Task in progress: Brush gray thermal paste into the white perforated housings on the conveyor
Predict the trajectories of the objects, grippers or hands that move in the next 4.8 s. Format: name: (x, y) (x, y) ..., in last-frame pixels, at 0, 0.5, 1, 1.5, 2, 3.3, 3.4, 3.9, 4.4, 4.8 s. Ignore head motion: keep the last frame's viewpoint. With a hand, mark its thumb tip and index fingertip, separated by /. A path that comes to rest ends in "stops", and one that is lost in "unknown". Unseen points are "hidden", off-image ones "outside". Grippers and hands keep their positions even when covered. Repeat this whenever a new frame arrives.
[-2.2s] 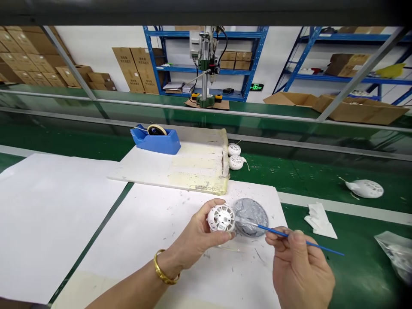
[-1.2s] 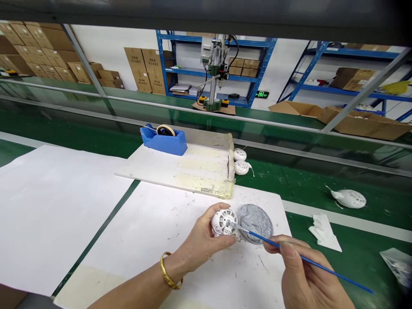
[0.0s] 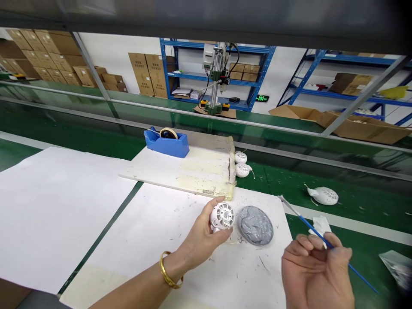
blue paintbrush: (325, 241) (317, 260) (288, 248) (291, 241) (283, 233) (318, 251) (308, 239) (305, 224) (312, 230) (311, 236)
white perforated housing: (222, 216) (230, 214) (275, 221) (281, 224) (275, 230) (151, 132) stops
white perforated housing: (324, 196) (324, 196) (324, 196) (324, 196) (324, 196) (324, 196) (324, 196) (293, 172) (271, 163) (230, 197)
left hand: (233, 230)/(224, 199) (236, 226)/(224, 196) (254, 229)/(252, 204) (266, 231)/(255, 204) (260, 243)/(254, 211) (177, 143)/(180, 141) (212, 160)/(215, 153) (253, 176)/(266, 176) (220, 162)/(221, 160) (203, 194)/(205, 191)
right hand: (339, 241)/(325, 238) (311, 252)/(305, 247) (265, 236)/(275, 234) (274, 235)/(277, 227) (273, 234)/(266, 228) (309, 244)/(301, 237) (304, 235)/(299, 233) (320, 223)/(304, 224) (321, 228)/(307, 229) (302, 229)/(298, 228)

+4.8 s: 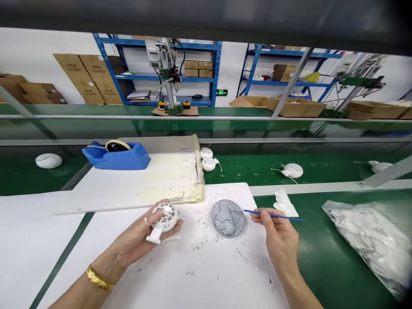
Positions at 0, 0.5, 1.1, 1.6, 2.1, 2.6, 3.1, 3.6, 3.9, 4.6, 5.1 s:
blue paintbrush: (272, 215) (266, 216) (263, 213) (262, 215) (266, 215) (273, 216) (260, 235) (270, 242) (267, 234) (284, 232) (247, 241)
white perforated housing: (165, 217) (174, 231) (186, 232) (184, 230) (190, 230) (198, 232) (201, 234) (192, 235) (185, 240) (186, 235) (212, 232)
left hand: (165, 209)/(170, 203) (187, 222)/(192, 209) (189, 216)/(194, 216) (195, 224)/(192, 220) (204, 242)/(200, 215) (216, 243)/(210, 213) (222, 245)/(214, 214) (217, 245)/(210, 214) (215, 248)/(206, 214) (215, 238)/(202, 206) (221, 231)/(211, 205)
right hand: (264, 212)/(262, 211) (257, 213)/(257, 212) (261, 210)/(259, 211) (258, 212)/(258, 211) (264, 210)/(263, 213) (271, 211)/(268, 215) (257, 232)/(255, 232) (257, 237)/(255, 239) (262, 229)/(260, 230) (289, 230)/(283, 226) (229, 234)/(235, 229)

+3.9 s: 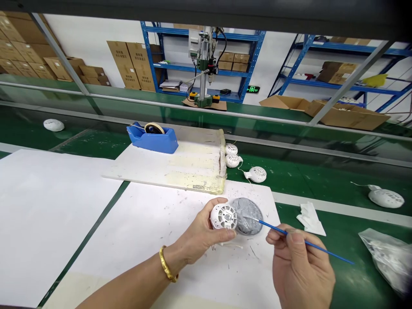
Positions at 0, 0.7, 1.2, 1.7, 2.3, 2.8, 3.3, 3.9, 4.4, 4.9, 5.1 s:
blue paintbrush: (296, 238) (318, 241) (270, 239) (265, 231) (265, 228) (248, 224) (293, 235) (295, 225) (285, 220) stops
white perforated housing: (223, 218) (228, 213) (252, 217) (246, 214) (248, 226) (231, 221) (113, 145) (96, 135) stops
white perforated housing: (257, 174) (257, 174) (257, 174) (257, 174) (257, 174) (257, 174) (257, 174) (257, 174) (248, 165) (230, 161) (212, 192)
left hand: (238, 236)/(229, 204) (238, 228)/(226, 196) (243, 223)/(238, 196) (243, 220)/(235, 195) (251, 243)/(243, 204) (232, 236)/(231, 204) (127, 148)/(116, 140) (227, 176)/(240, 170) (237, 171)/(249, 172) (213, 172)/(213, 157) (210, 199)/(207, 183)
right hand: (291, 232)/(287, 233) (325, 241)/(316, 235) (252, 228)/(258, 225) (254, 224)/(256, 215) (256, 228)/(248, 221) (238, 222)/(235, 221) (285, 231)/(276, 219) (286, 218)/(281, 218) (281, 215)/(275, 215) (285, 216)/(282, 216) (284, 219)/(284, 219)

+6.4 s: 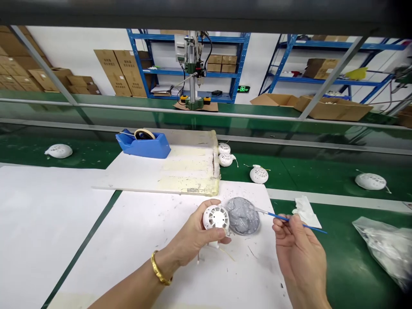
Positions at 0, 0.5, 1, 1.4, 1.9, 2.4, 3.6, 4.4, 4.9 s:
blue paintbrush: (290, 221) (270, 232) (279, 236) (273, 227) (273, 221) (275, 218) (243, 231) (292, 234) (295, 227)
white perforated housing: (216, 220) (218, 223) (217, 224) (215, 223) (211, 227) (210, 227) (221, 230) (104, 158) (97, 150)
left hand: (228, 232)/(222, 206) (233, 241)/(227, 210) (232, 242)/(227, 212) (228, 233)/(224, 211) (221, 217)/(218, 215) (218, 217)/(220, 214) (234, 249)/(230, 214) (122, 160)/(106, 151) (216, 176)/(224, 167)
right hand: (292, 215)/(287, 220) (271, 227)/(267, 228) (269, 230)/(267, 231) (274, 221)/(269, 224) (274, 214)/(271, 218) (277, 213)/(276, 217) (234, 231)/(234, 227) (285, 232)/(277, 225) (287, 221)/(281, 221)

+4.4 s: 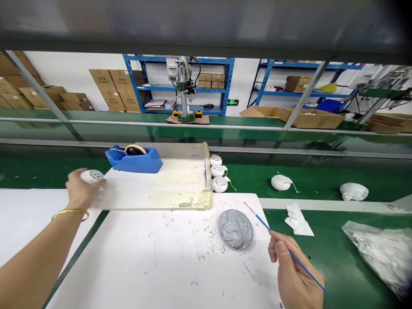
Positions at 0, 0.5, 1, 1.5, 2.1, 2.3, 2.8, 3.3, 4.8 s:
blue paintbrush: (285, 246) (288, 239) (277, 233) (279, 231) (284, 237) (285, 238) (283, 234) (284, 232) (280, 246)
white perforated housing: (92, 178) (86, 169) stops
white perforated housing: (220, 184) (220, 184) (222, 180) (190, 205) (184, 221) (181, 223) (185, 226) (203, 233) (210, 236)
left hand: (111, 178)/(96, 169) (208, 190)/(216, 180) (224, 186)/(229, 176) (197, 211)/(194, 191) (179, 213)/(187, 208) (175, 212)/(185, 211) (186, 220)/(188, 209) (214, 249)/(205, 214) (224, 255)/(213, 218)
right hand: (277, 245)/(270, 238) (279, 233)/(274, 233) (275, 228)/(269, 229) (278, 226)/(276, 228) (280, 231)/(279, 234) (279, 232)/(280, 235) (282, 228)/(279, 231) (288, 224)/(282, 229) (274, 239)/(271, 240)

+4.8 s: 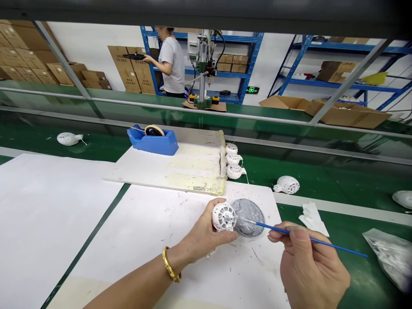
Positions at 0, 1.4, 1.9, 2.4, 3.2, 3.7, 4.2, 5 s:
blue paintbrush: (299, 237) hidden hidden (260, 229) (254, 220) (245, 222) (265, 220) (290, 219)
white perforated housing: (224, 218) hidden hidden (217, 222) (224, 227) (216, 226) (173, 185) (121, 135)
white perforated housing: (287, 185) (287, 185) (287, 185) (287, 185) (287, 185) (287, 185) (287, 185) (250, 160)

